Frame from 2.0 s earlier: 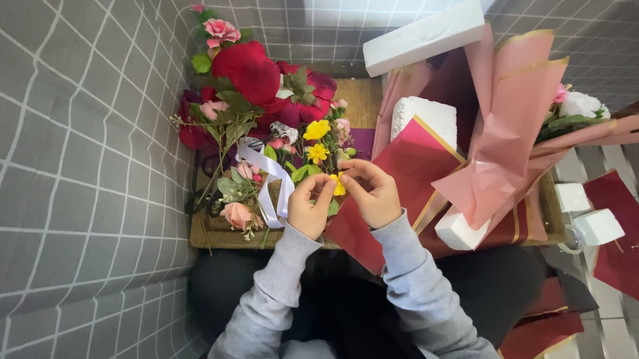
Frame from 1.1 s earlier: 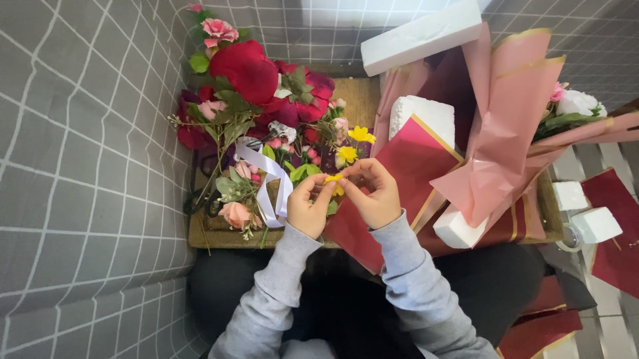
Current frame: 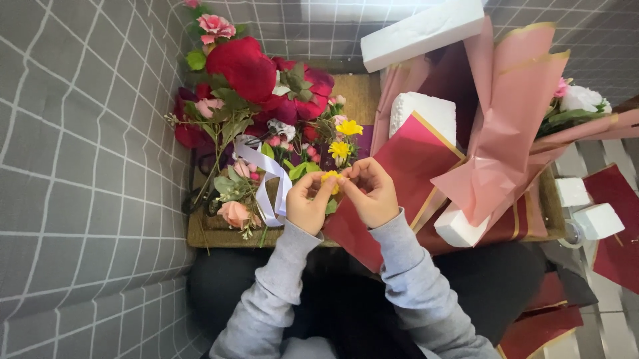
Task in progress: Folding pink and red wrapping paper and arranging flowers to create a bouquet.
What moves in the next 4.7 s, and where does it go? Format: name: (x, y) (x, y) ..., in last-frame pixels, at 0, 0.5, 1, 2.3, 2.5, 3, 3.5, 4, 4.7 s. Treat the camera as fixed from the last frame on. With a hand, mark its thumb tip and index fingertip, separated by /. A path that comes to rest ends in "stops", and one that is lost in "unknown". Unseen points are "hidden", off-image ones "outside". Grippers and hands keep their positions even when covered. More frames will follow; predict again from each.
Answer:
right hand: (340, 179)/(352, 177) (340, 178)/(345, 175) (340, 180)/(351, 170) (339, 182)/(349, 169) (343, 183)/(353, 168) (340, 178)/(338, 173) (344, 176)/(340, 174) (345, 174)/(340, 169) (361, 155)/(357, 147)

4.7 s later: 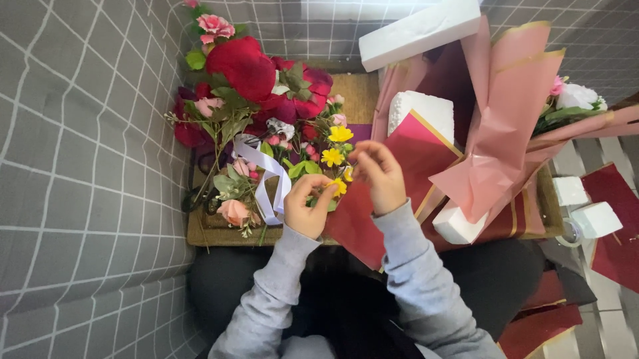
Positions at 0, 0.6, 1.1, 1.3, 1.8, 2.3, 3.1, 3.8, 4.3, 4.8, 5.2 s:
yellow flower sprig: (336, 160) (336, 168) (335, 169) (340, 166) (335, 168) (337, 168) (338, 168) stops
left hand: (336, 184)/(333, 184) (331, 190)/(331, 184) (344, 180)/(331, 164) (341, 174)/(335, 172) (334, 171)/(332, 167) (337, 171)/(334, 170) (338, 171)/(333, 168) (338, 172)/(326, 168) (335, 172)/(326, 170) (345, 175)/(329, 169) (337, 172)/(327, 170)
right hand: (364, 153)/(359, 146) (352, 165)/(344, 159) (339, 173)/(337, 161) (342, 171)/(340, 164) (348, 171)/(347, 159) (346, 172)/(349, 165) (343, 174)/(348, 167) (344, 171)/(352, 160) (349, 168)/(357, 171) (349, 169)/(351, 174) (344, 176)/(356, 167)

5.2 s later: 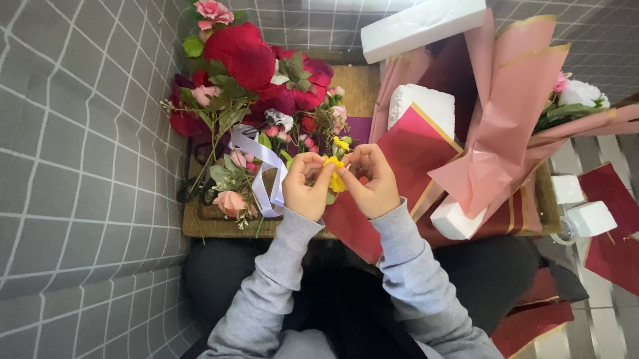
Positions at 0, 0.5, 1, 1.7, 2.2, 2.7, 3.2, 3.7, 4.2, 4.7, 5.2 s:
left hand: (333, 165)/(323, 163) (330, 164)/(317, 160) (334, 167)/(322, 163) (332, 167)/(320, 165) (339, 171)/(322, 163) (335, 175)/(319, 174) (327, 168)/(310, 169) (327, 172)/(312, 173) (327, 169)/(311, 170) (326, 168)/(310, 168) (321, 179)/(304, 183)
right hand: (340, 169)/(353, 161) (340, 169)/(353, 164) (344, 160)/(354, 155) (342, 167)/(355, 156) (347, 164)/(360, 159) (345, 166)/(359, 161) (339, 171)/(352, 159) (335, 174)/(348, 164) (336, 166)/(339, 161) (329, 170)/(330, 164) (329, 191)/(348, 174)

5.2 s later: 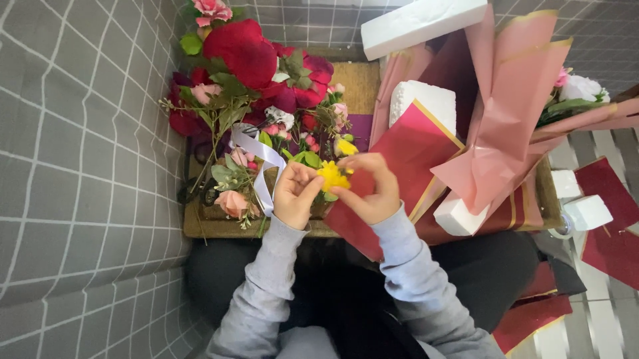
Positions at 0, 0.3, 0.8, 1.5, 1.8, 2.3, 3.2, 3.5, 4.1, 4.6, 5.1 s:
yellow flower sprig: (335, 170) (326, 179) (325, 185) (273, 192) (194, 98) (187, 79) stops
stem with broad green leaves: (329, 195) (329, 195) (329, 195) (329, 195) (329, 195) (329, 195) (296, 185) (187, 221) (95, 261) (224, 47) (175, 65)
white rose sprig: hidden hidden (341, 142) (341, 142) (341, 142) (341, 142) (338, 145) (358, 120) (254, 153) (246, 178) (260, 146)
left hand: (321, 178)/(304, 181) (306, 176)/(287, 180) (316, 186)/(306, 185) (253, 191)/(250, 192) (219, 172)/(147, 158) (276, 196)/(262, 182) (281, 173)/(284, 177) (161, 218)/(153, 209) outside/(33, 219) (239, 91)/(207, 58) (241, 139)/(217, 122)
right hand: (330, 189)/(349, 172) (361, 152)/(360, 145) (359, 165)/(354, 160) (302, 195)/(293, 179) (258, 136)/(246, 135) (300, 186)/(302, 166) (340, 169)/(344, 133) (353, 131)/(359, 115) (254, 150)/(249, 105) (243, 168)/(241, 156) (273, 122)/(274, 120)

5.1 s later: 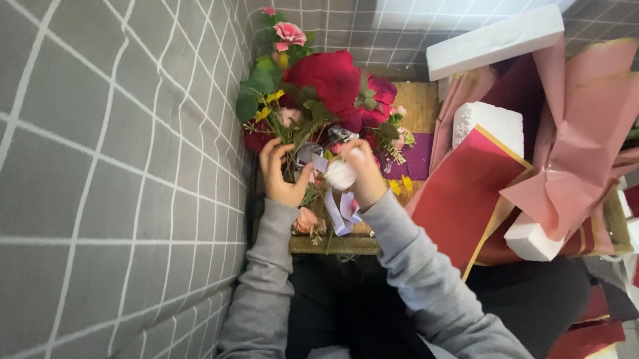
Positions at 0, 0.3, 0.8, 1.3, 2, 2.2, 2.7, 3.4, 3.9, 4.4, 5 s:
lavender satin ribbon: (335, 197) (335, 197) (342, 188) (325, 185) (428, 159) (465, 174) (454, 209) (431, 184) (395, 212) (385, 201) (388, 221)
white rose sprig: (340, 173) (307, 163) (298, 165) (297, 164) (305, 165) (318, 173) stops
left hand: (311, 162)/(292, 144) (316, 172)/(292, 144) (314, 170)/(292, 149) (310, 170)/(291, 151) (314, 173)/(292, 146) (339, 182)/(302, 134) (432, 216)/(417, 173) (351, 214)/(353, 212) (376, 217)/(374, 205) (365, 229)/(362, 211) (382, 230)/(370, 228)
right hand: (347, 148)/(346, 145) (336, 138)/(336, 131) (339, 182)/(337, 169) (319, 173)/(317, 163) (436, 140)/(428, 146) (449, 149)/(447, 161) (438, 191)/(430, 191) (473, 143)/(457, 146) (386, 188)/(372, 172) (397, 180)/(412, 135) (380, 215)/(373, 202)

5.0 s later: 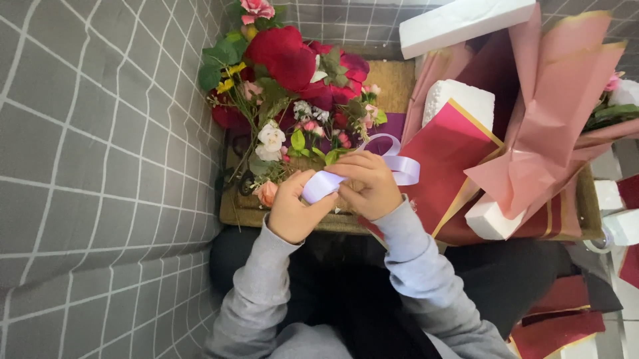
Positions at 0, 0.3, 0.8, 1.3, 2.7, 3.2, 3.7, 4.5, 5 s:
lavender satin ribbon: (327, 182) (324, 177) (324, 179) (338, 187) (337, 191) (326, 189) (311, 173) (346, 179) (325, 188)
left hand: (336, 198)/(325, 196) (331, 181)/(321, 181) (312, 165)/(320, 151) (325, 178)/(340, 170) (338, 197)/(333, 206) (338, 191)/(353, 182) (318, 152)/(314, 132) (346, 216)/(346, 220) (333, 201)/(335, 223)
right hand: (333, 182)/(326, 169) (339, 178)/(333, 174) (322, 208)/(320, 206) (353, 186)/(345, 182) (374, 161)/(386, 174) (330, 192)/(324, 192) (327, 215)/(325, 228) (380, 120)/(344, 123) (346, 148)/(355, 125)

